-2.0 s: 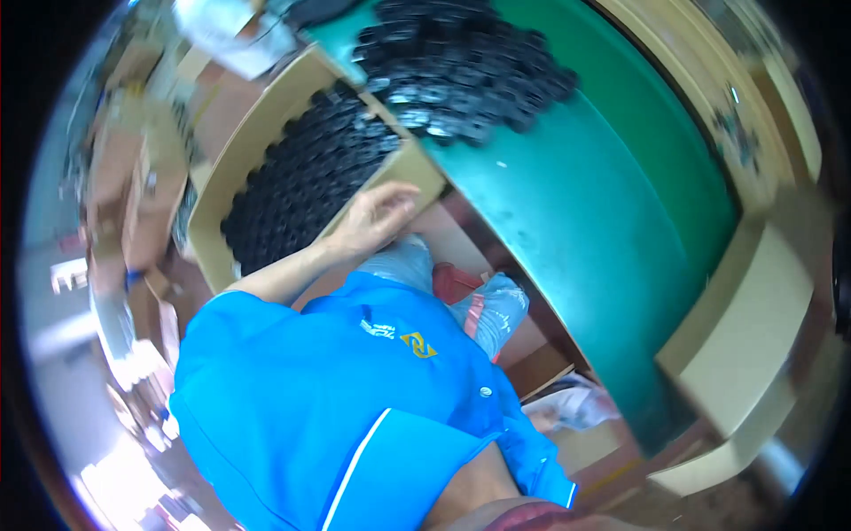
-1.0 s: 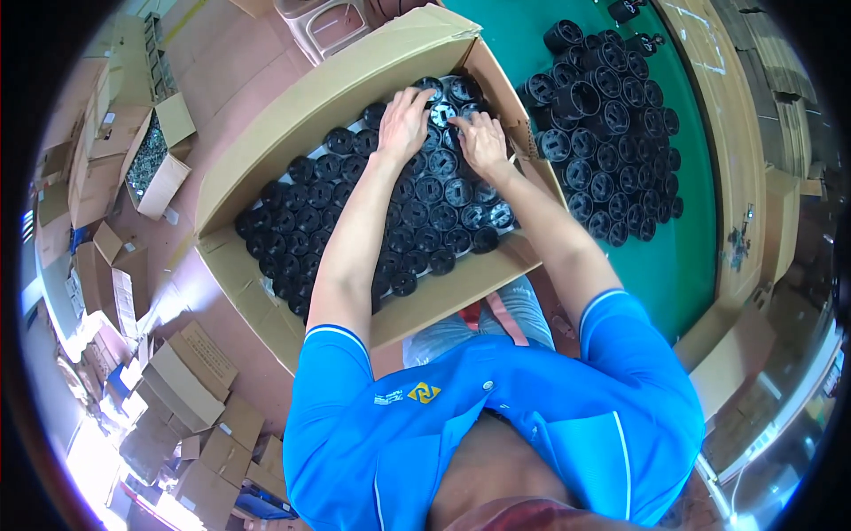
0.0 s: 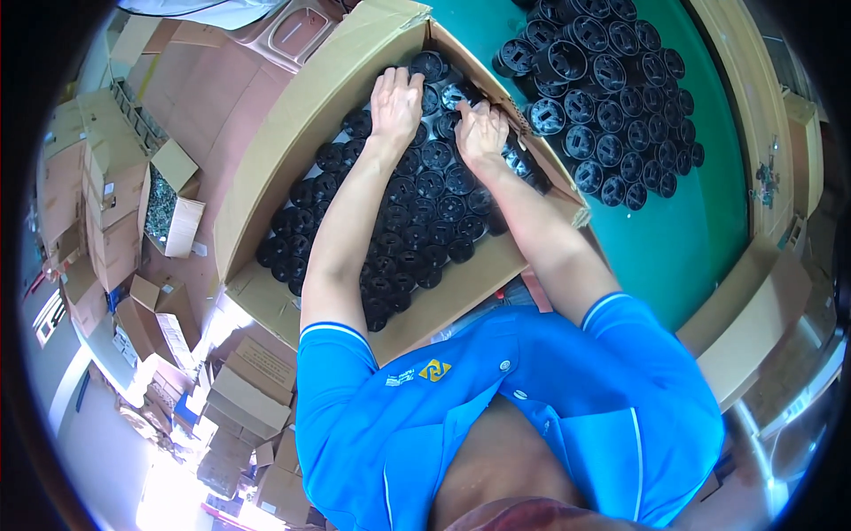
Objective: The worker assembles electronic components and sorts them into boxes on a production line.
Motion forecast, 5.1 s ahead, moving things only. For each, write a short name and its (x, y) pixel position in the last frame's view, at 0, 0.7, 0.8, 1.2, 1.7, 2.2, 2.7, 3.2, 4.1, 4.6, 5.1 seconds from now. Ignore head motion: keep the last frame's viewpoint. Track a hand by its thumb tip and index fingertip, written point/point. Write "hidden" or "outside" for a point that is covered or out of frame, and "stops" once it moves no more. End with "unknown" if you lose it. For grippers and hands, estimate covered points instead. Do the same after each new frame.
bunch of black plastic cups: (410, 88) (347, 246) (385, 233) (648, 150) (639, 98) hidden hidden hidden hidden hidden hidden
bunch of black plastic cups: (463, 106) (467, 126) (522, 155) (690, 128) (684, 144) hidden hidden hidden hidden hidden hidden
bunch of black plastic cups: hidden hidden hidden hidden (500, 164) (500, 164) (489, 154) (465, 165) (620, 156) hidden hidden
bunch of black plastic cups: hidden hidden hidden hidden hidden (512, 183) (518, 174) (513, 171) (651, 210) (662, 178) hidden
left hand: (417, 89)/(417, 82) (339, 263)/(337, 252) (364, 251)/(366, 238) (632, 159)/(635, 149) (605, 123)/(623, 104) (479, 159)/(492, 141) (492, 152)/(489, 150) (448, 161)/(455, 144) (566, 127)/(569, 115) (492, 136)/(474, 108) (365, 135)/(356, 123)
right hand: (464, 119)/(468, 107) (484, 136)/(482, 122) (541, 165)/(539, 147) (687, 130)/(682, 117) (684, 125)/(681, 107) (505, 198)/(511, 168) (521, 178)/(518, 171) (521, 176)/(517, 170) (659, 216)/(657, 201) (656, 177)/(664, 159) (498, 212)/(502, 193)

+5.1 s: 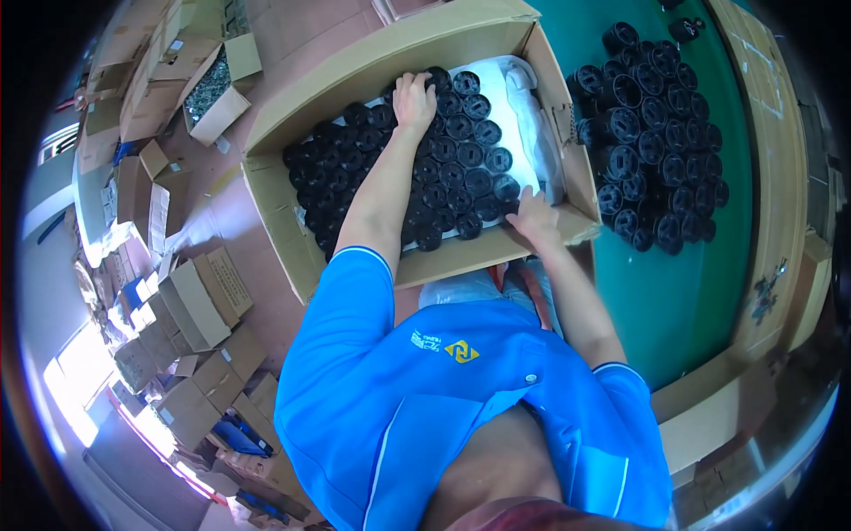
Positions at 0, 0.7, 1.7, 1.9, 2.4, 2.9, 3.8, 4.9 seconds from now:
black plastic cup: (465, 84) (451, 73) (470, 83) (470, 83) (470, 83) (470, 83) hidden hidden
bunch of black plastic cups: hidden hidden (486, 158) (486, 158) (482, 160) (489, 155) (628, 205) hidden
bunch of black plastic cups: (500, 196) (500, 196) (500, 196) (500, 196) (502, 200) (511, 187) (680, 269) (690, 271)
left hand: (434, 95)/(432, 82) (432, 108)/(427, 92) (476, 168)/(492, 154) (478, 172)/(492, 161) (480, 171)/(486, 165) (475, 161)/(486, 155) (620, 217)/(625, 212) (447, 95)/(460, 83)
right hand: (515, 211)/(526, 197) (449, 90)/(464, 63) (509, 216)/(532, 193) (502, 210)/(517, 191) (510, 201)/(505, 201) (517, 192)/(516, 191) (680, 285)/(684, 277) (482, 133)/(488, 111)

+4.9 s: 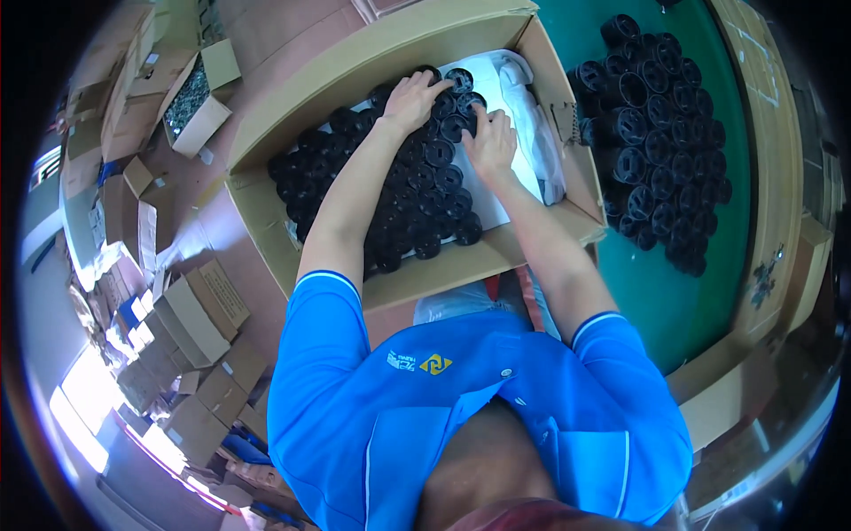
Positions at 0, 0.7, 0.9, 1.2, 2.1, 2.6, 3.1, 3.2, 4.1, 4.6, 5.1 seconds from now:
bunch of black plastic cups: (428, 85) (452, 81) (451, 80) (449, 84) (604, 45) (630, 49) hidden hidden hidden hidden hidden
bunch of black plastic cups: (465, 117) (470, 122) (474, 117) (469, 121) (478, 129) (580, 135) (715, 122) (720, 129) hidden hidden hidden
bunch of black plastic cups: hidden hidden hidden hidden hidden hidden (396, 105) (396, 105) (397, 95) (627, 43) hidden
bunch of black plastic cups: hidden hidden hidden hidden hidden hidden hidden (425, 155) (428, 138) (422, 138) (423, 133)
left hand: (432, 95)/(445, 82) (431, 88)/(439, 83) (429, 88)/(436, 82) (421, 87)/(431, 81) (568, 33)/(583, 31) (345, 144)/(341, 128) (391, 159)/(382, 137) (386, 152)/(378, 129) (386, 110)/(397, 101) (592, 25)/(602, 18) (488, 40)/(493, 30)
right hand: (472, 132)/(477, 110) (460, 121)/(459, 121) (467, 119)/(465, 120) (458, 123)/(457, 123) (468, 136)/(470, 135) (598, 157)/(595, 142) (722, 133)/(717, 115) (728, 130)/(729, 109) (427, 148)/(429, 144) (425, 135)/(423, 137) (425, 138)/(423, 142)

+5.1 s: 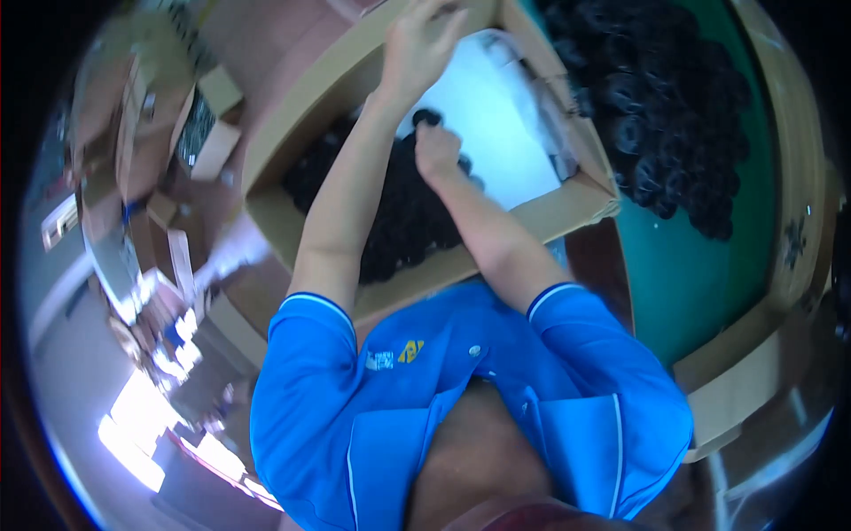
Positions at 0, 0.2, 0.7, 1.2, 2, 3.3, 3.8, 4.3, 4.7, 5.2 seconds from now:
bunch of black plastic cups: (427, 129) (431, 129) (450, 119) (693, 201) (738, 159) hidden hidden hidden hidden hidden
bunch of black plastic cups: hidden hidden (448, 172) (444, 164) (603, 30) hidden hidden hidden hidden hidden
bunch of black plastic cups: hidden hidden hidden (479, 206) (479, 206) (471, 203) (484, 193) (661, 183) (688, 123) (687, 125)
bunch of black plastic cups: hidden hidden hidden hidden hidden (434, 231) (438, 227) (433, 225) (435, 226) (446, 217)
left hand: (461, 31)/(464, 19) (359, 154)/(359, 144) (450, 183)/(454, 169) (439, 177)/(446, 169) (581, 30)/(595, 23) (427, 221)/(433, 205) (430, 239)/(441, 223) (429, 229)/(424, 219) (429, 226)/(425, 221) (439, 213)/(438, 208)
right hand: (430, 132)/(429, 137) (438, 128)/(439, 132) (461, 120)/(463, 122) (712, 220)/(712, 201) (743, 157)/(748, 148) (480, 211)/(476, 207) (497, 198)/(488, 192) (669, 201)/(671, 183) (688, 120)/(686, 103) (556, 213)/(549, 204)

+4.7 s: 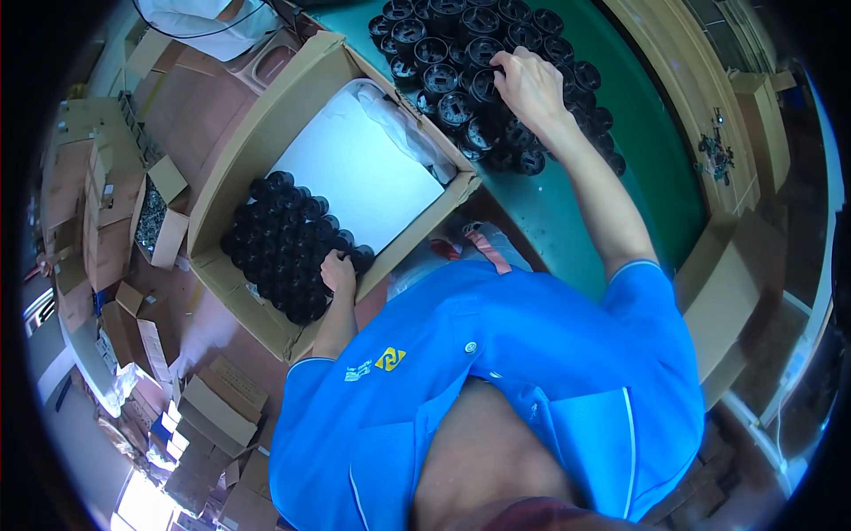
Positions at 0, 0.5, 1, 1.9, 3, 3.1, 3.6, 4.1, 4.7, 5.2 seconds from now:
bunch of black plastic cups: (351, 259) (357, 247) (432, 198) (547, 184) hidden hidden hidden hidden hidden hidden
bunch of black plastic cups: hidden hidden hidden (310, 177) (252, 209) (254, 204) (257, 203) (263, 196) (272, 176) (551, 224)
bunch of black plastic cups: hidden hidden hidden hidden (323, 230) (324, 230) (326, 234) (329, 237) (610, 186) (579, 204)
left hand: (346, 260)/(343, 257) (350, 245)/(348, 241) (415, 215)/(423, 207) (540, 198)/(553, 186) (277, 208)/(280, 190) (278, 206)/(282, 188) (281, 196)/(285, 186) (273, 195)/(277, 188) (258, 190)/(259, 176) (492, 227)/(506, 220)
right hand: (503, 72)/(499, 60) (412, 195)/(405, 189) (504, 218)/(496, 210) (572, 194)/(561, 188) (338, 222)/(320, 218) (338, 221)/(321, 218) (333, 241)/(327, 235) (335, 240)/(333, 238) (615, 204)/(618, 191) (585, 213)/(584, 202)

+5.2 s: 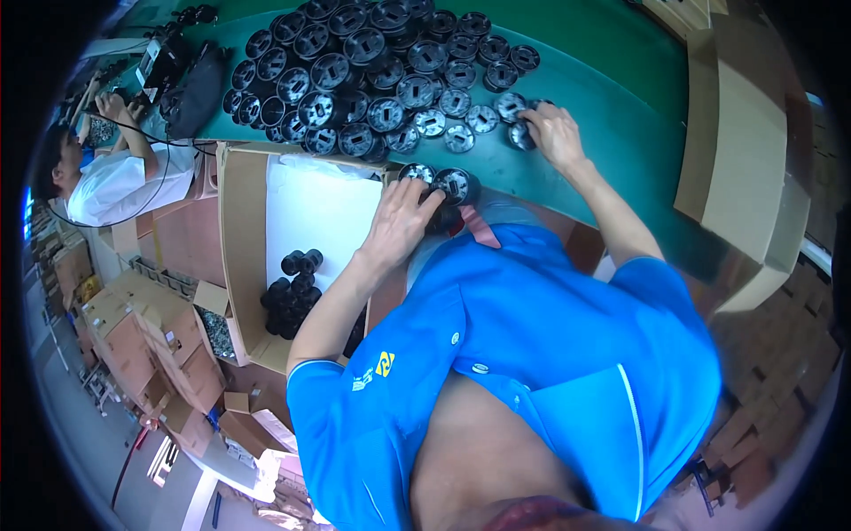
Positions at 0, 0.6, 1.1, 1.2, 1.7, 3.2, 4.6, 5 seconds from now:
bunch of black plastic cups: (437, 194) (530, 57) (458, 24) hidden hidden hidden hidden hidden
bunch of black plastic cups: (524, 121) (521, 110) (517, 105) hidden hidden hidden hidden hidden
bunch of black plastic cups: (302, 267) (302, 267) (302, 267) (302, 267) (302, 267) (309, 244) hidden hidden
bunch of black plastic cups: hidden hidden hidden hidden (275, 301) (260, 292) (509, 61) (515, 62)
left hand: (428, 209)/(437, 195) (487, 86)/(493, 78) (451, 49)/(458, 29) (454, 63)/(458, 40) (323, 316)/(311, 313) (263, 302)/(259, 292) (494, 72)/(499, 59) (519, 67)/(528, 55)
right hand: (536, 125)/(527, 116) (531, 104)/(542, 84) (535, 84)/(547, 64) (529, 71)/(538, 50) (314, 253)/(304, 262) (329, 242)/(319, 241) (556, 94)/(559, 74) (551, 49)/(535, 38)

